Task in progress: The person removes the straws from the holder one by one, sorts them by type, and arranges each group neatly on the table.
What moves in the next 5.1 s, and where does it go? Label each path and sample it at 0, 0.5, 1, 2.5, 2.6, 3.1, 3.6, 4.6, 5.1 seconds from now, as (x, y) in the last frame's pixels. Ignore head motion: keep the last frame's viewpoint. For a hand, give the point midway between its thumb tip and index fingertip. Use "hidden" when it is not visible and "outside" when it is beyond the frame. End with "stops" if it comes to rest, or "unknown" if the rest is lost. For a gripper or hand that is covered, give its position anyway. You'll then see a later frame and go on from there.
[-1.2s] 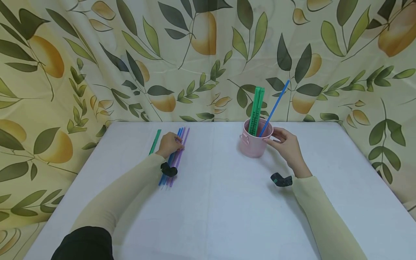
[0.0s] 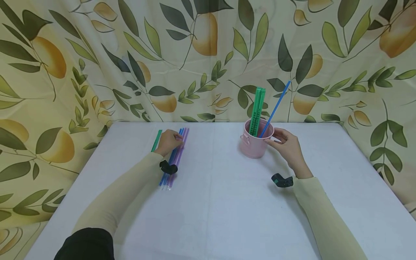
left hand: (191, 141) (196, 136) (205, 131) (267, 119) (270, 119) (273, 121) stops

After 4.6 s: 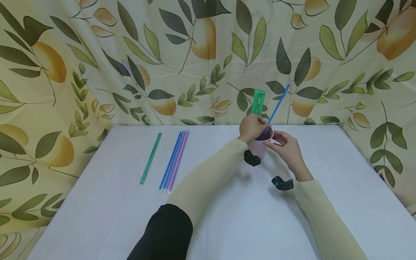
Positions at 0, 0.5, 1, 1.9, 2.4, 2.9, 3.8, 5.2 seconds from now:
blue wrapped straw: (274, 113) (274, 115) (273, 112) (264, 88) (250, 83) (240, 98) (227, 124) (179, 151)
left hand: (275, 125) (275, 124) (275, 122) (271, 98) (260, 94) (248, 109) (234, 129) (187, 150)

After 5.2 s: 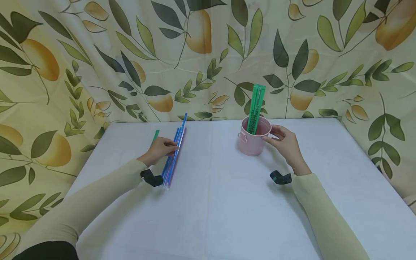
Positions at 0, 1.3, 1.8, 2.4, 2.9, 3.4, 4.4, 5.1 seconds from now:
blue wrapped straw: (176, 148) (166, 154) (168, 154) stops
left hand: (185, 147) (174, 153) (175, 153) (177, 153) (177, 154) (175, 147) (187, 133) (215, 122)

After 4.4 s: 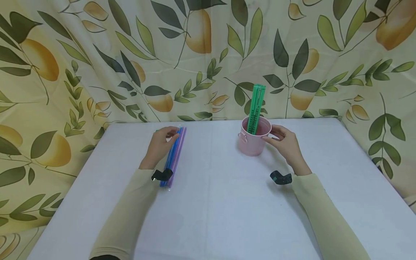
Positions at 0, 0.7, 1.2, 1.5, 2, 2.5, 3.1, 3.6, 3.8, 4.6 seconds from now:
green wrapped straw: (252, 110) (252, 110) (252, 110) (252, 110) (253, 110) (255, 110) (252, 107) (249, 104) (249, 103) (240, 84)
left hand: (187, 133) (215, 122) (234, 116) (245, 113) (257, 114) (262, 115) (260, 112) (258, 107) (257, 106) (249, 83)

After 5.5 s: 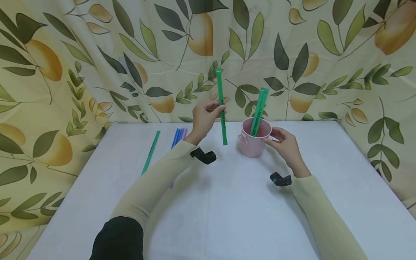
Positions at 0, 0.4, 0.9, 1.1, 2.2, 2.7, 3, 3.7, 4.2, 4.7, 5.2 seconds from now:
green wrapped straw: (222, 107) (213, 119) (201, 127) (195, 130) (153, 141) (142, 146) (141, 148) (142, 151) (143, 152) (144, 153) (144, 156)
left hand: (232, 105) (223, 117) (211, 125) (205, 128) (163, 134) (152, 139) (151, 142) (153, 145) (155, 146) (154, 147) (154, 143)

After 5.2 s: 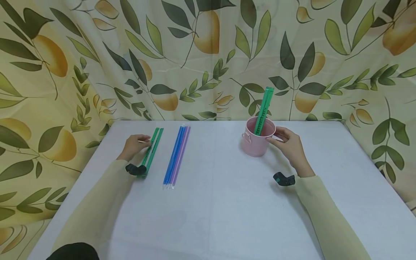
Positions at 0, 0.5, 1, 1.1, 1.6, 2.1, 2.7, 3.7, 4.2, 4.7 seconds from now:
left hand: (158, 140) (166, 134) (185, 126) (190, 124) (215, 118) (239, 110) (255, 110) (267, 117) (269, 117) (267, 108)

